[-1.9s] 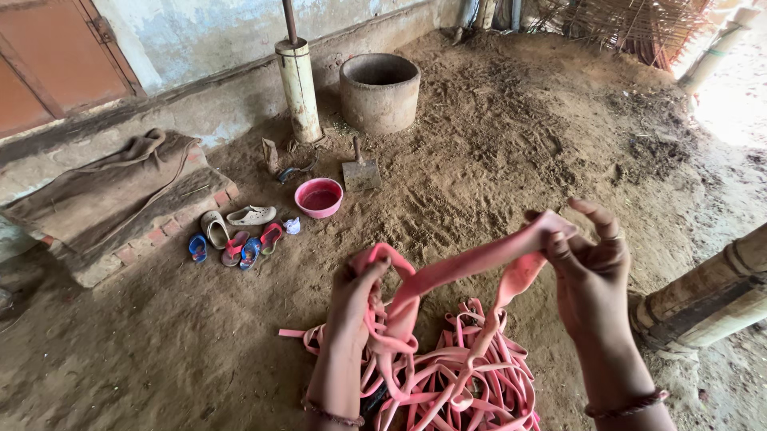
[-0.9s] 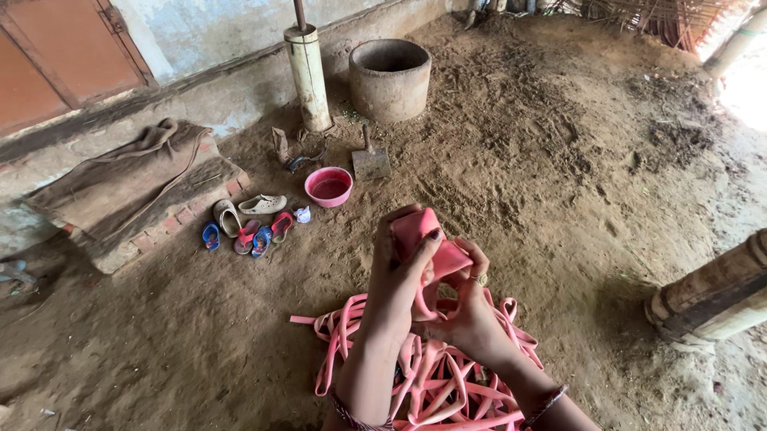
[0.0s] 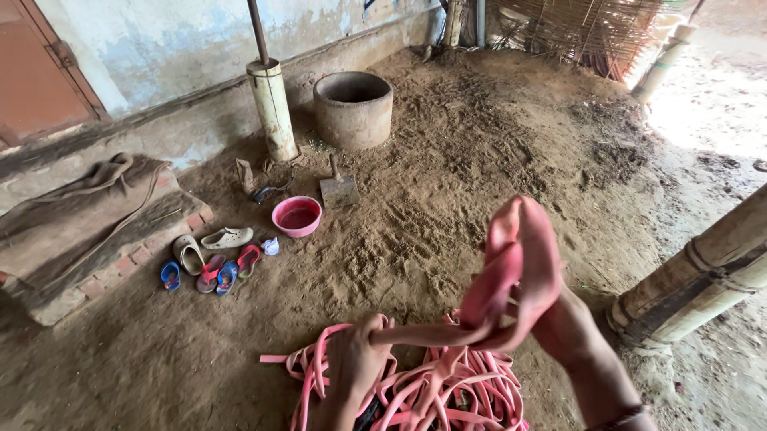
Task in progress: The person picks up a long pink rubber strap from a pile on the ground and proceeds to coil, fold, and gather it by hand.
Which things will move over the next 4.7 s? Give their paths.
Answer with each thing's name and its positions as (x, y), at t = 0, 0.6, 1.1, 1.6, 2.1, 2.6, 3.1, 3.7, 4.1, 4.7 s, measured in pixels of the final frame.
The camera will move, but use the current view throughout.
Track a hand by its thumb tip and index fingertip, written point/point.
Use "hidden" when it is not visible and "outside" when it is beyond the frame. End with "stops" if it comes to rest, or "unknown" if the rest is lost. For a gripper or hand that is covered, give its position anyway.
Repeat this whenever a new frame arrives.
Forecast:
long pink rubber strap: (455, 341) (446, 364) (447, 381) (444, 383) (432, 377) (437, 373) (430, 379) (455, 384) (446, 386) (435, 397)
left hand: (387, 324)/(376, 339) (374, 299)/(369, 293) (413, 305)/(411, 276) (440, 327)/(421, 296) (424, 352)/(397, 313) (395, 377)/(393, 362) (430, 299)/(436, 276) (450, 372)/(442, 358) (433, 346)/(422, 348) (445, 360)/(431, 348)
right hand: (548, 264)/(508, 248) (529, 279)/(524, 272) (461, 278)/(449, 266) (454, 306)/(454, 312) (459, 333)/(456, 318) (507, 263)/(516, 279) (456, 308)/(465, 314) (495, 289)/(512, 235) (471, 318)/(464, 293) (439, 336)/(420, 305)

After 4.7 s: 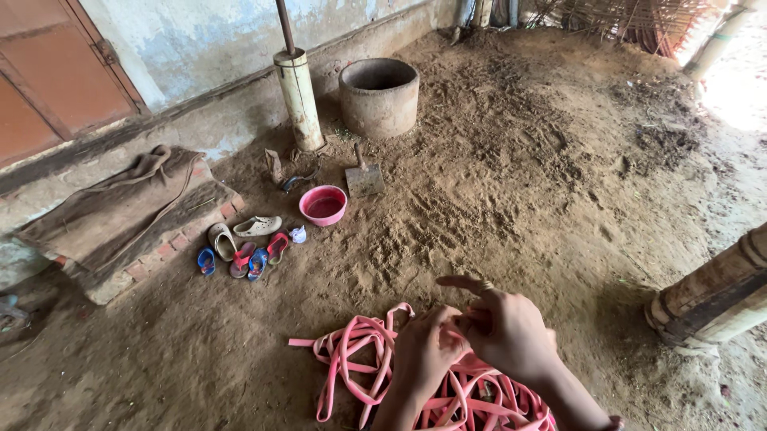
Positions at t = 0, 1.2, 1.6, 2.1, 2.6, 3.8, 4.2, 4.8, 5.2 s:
long pink rubber strap: (458, 377) (465, 364) (476, 367) (464, 364) (444, 373) (460, 366) (452, 362) (438, 374) (453, 373)
left hand: (468, 342)/(454, 330) (456, 323)/(447, 296) (470, 360)/(463, 357) (423, 327)/(423, 332) (417, 312)/(419, 311) (451, 367)/(447, 358) (401, 332)/(402, 342) (423, 314)/(415, 301) (442, 336)/(436, 321)
right hand: (462, 318)/(443, 286) (467, 318)/(448, 271) (491, 309)/(476, 268) (502, 310)/(491, 261) (467, 359)/(447, 291) (472, 307)/(468, 247) (526, 263)/(521, 221) (440, 333)/(423, 280) (475, 303)/(471, 253)

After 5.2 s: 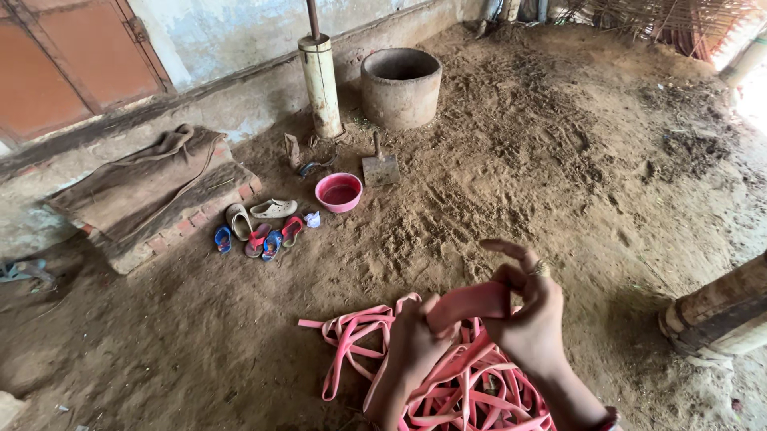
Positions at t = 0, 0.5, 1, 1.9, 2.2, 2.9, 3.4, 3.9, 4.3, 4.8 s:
long pink rubber strap: (461, 365) (458, 356) (467, 366) (472, 349) (468, 352) (466, 378) (478, 380) (490, 364) (493, 384) (483, 400)
left hand: (451, 329)/(446, 315) (411, 324)/(400, 322) (462, 312)/(455, 306) (483, 298)/(473, 287) (459, 286)/(451, 281) (447, 291)/(449, 288) (476, 347)/(475, 325) (399, 254)/(394, 278) (475, 288)/(478, 277) (491, 375)/(479, 375)
right hand: (488, 297)/(487, 247) (526, 281)/(517, 243) (473, 324)/(452, 288) (497, 252)/(501, 196) (500, 265)/(483, 230) (477, 306)/(468, 281) (526, 307)/(510, 280) (547, 307)/(533, 290) (506, 324)/(497, 261) (523, 304)/(529, 299)

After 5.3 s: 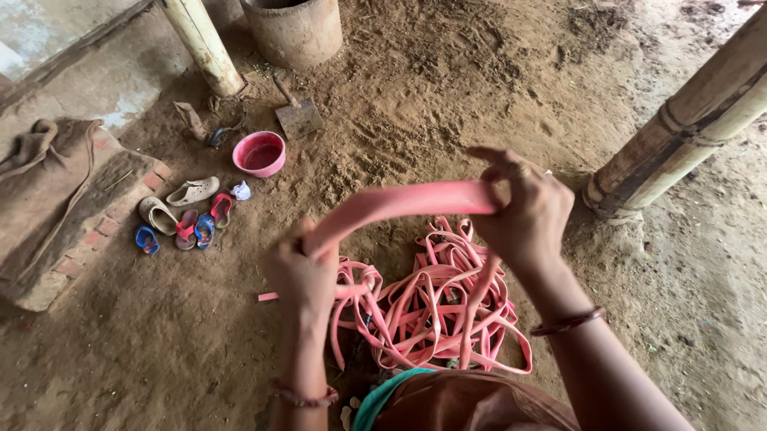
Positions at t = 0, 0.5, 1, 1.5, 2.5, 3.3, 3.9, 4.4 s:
long pink rubber strap: (413, 293) (411, 308) (439, 307) (418, 292) (420, 297) (406, 308) (418, 303) (418, 287)
left hand: (318, 220)/(325, 245) (383, 243)/(376, 241) (431, 301)/(418, 301) (296, 248)/(299, 266) (396, 285)/(385, 271) (350, 233)/(342, 226) (405, 286)/(394, 302) (300, 253)/(303, 256)
right hand: (485, 177)/(474, 153) (413, 219)/(420, 205) (479, 199)/(477, 205) (498, 175)/(492, 160) (455, 161)/(438, 141) (361, 252)/(341, 180) (410, 185)/(395, 130) (472, 158)/(459, 121)

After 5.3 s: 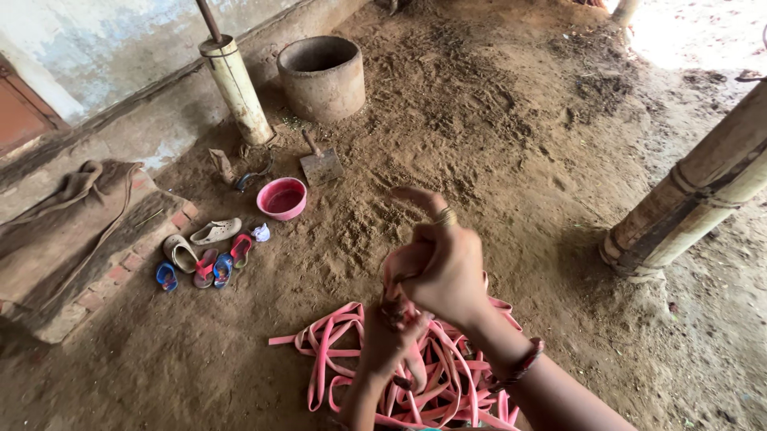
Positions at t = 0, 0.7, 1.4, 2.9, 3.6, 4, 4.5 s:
long pink rubber strap: (425, 350) (411, 348) (424, 379) (441, 375) (434, 351) (423, 356) (420, 369)
left hand: (427, 317)/(414, 308) (300, 269)/(293, 270) (423, 353)/(419, 340) (455, 358)/(455, 345) (366, 342)/(366, 349) (353, 263)/(345, 271) (411, 332)/(388, 309)
right hand: (414, 251)/(399, 185) (408, 298)/(400, 260) (408, 333)/(396, 305) (440, 313)/(426, 250) (537, 251)/(534, 247) (451, 310)/(451, 295) (413, 313)/(400, 282)

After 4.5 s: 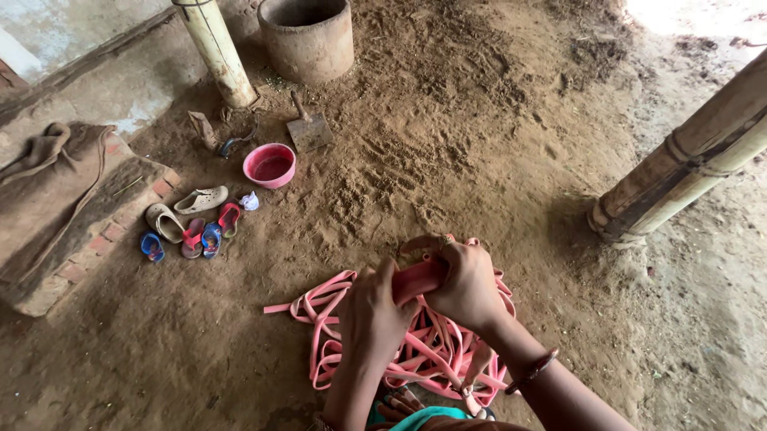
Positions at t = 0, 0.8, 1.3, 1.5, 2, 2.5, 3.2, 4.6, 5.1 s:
long pink rubber strap: (425, 335) (422, 310) (410, 322) (406, 322) (407, 322) (409, 324) (406, 330) (413, 331) (416, 340)
left hand: (415, 299)/(392, 275) (408, 321)/(396, 327) (378, 290)/(366, 292) (380, 285)/(365, 285) (375, 286)/(360, 279) (381, 287)/(376, 284) (384, 275)/(382, 281) (388, 266)/(375, 276) (426, 295)/(419, 280)
right hand: (419, 280)/(406, 248) (459, 256)/(442, 222) (423, 257)/(430, 213) (425, 242)/(420, 206) (414, 243)/(400, 212) (401, 264)/(403, 267) (379, 261)/(366, 244) (421, 284)/(387, 254) (418, 277)/(394, 228)

